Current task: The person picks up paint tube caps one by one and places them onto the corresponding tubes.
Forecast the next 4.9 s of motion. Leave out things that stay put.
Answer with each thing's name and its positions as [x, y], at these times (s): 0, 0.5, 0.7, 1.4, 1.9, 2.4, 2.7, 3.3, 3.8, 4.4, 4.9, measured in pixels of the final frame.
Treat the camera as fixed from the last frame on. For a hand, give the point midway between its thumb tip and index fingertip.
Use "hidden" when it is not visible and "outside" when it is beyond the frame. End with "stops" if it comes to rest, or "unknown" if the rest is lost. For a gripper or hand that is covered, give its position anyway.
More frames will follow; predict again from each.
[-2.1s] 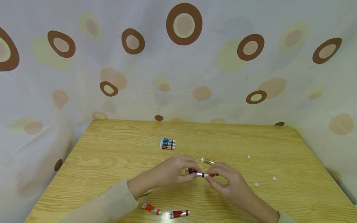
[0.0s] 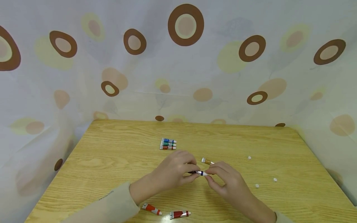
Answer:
purple paint tube: [197, 173] [198, 172] [198, 171] [196, 168] [195, 168] [193, 167] [186, 160] [170, 151] stops
white tube cap: [205, 174] [204, 173] [203, 172] [200, 169] [200, 169] [198, 168] [192, 161] [178, 151] [174, 150] stops
left hand: [202, 171] [201, 170] [201, 168] [198, 165] [198, 166] [196, 164] [190, 160] [179, 151] stops
right hand: [209, 173] [207, 173] [206, 172] [202, 168] [202, 168] [202, 168] [205, 165] [209, 166] [216, 168] [232, 172] [245, 183]

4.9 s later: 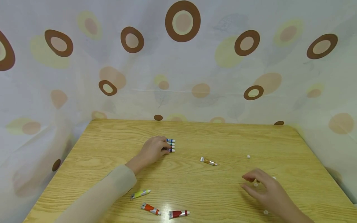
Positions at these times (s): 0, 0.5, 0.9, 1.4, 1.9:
right hand: [244, 181] [257, 197] [260, 207] stops

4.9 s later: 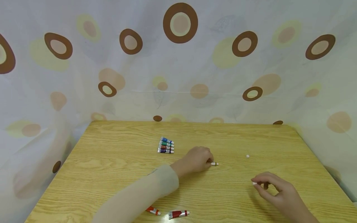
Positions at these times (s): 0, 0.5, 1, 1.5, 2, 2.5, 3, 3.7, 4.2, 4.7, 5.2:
ochre paint tube: [213, 164] [214, 162] [215, 159] [214, 156] [212, 156] [207, 155] [200, 154] [196, 154] stops
white tube cap: [254, 183] [249, 178] [240, 168] [232, 162] [223, 157] [215, 156] [208, 155] [205, 154] stops
left hand: [214, 161] [216, 160] [217, 158] [216, 156] [214, 154] [209, 154] [203, 154] [199, 154] stops
right hand: [254, 181] [250, 176] [241, 167] [233, 160] [224, 157] [218, 156] [211, 155] [208, 154] [207, 156] stops

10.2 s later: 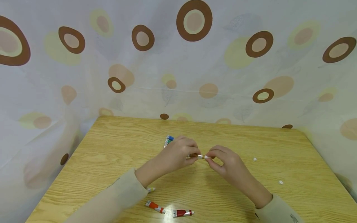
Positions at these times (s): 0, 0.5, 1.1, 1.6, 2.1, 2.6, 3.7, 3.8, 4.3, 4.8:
ochre paint tube: [198, 156] [193, 155] [181, 151] [175, 152] stops
white tube cap: [206, 157] [201, 157] [189, 152] [181, 152] [178, 153] stops
white tube cap: hidden hidden hidden hidden hidden [262, 188] [259, 190] [257, 190] [254, 190] [253, 186]
left hand: [202, 155] [197, 154] [186, 152] [180, 152] stops
right hand: [208, 157] [207, 156] [215, 158] [226, 160] [242, 166] [256, 176] [256, 189] [255, 189] [252, 188] [251, 184]

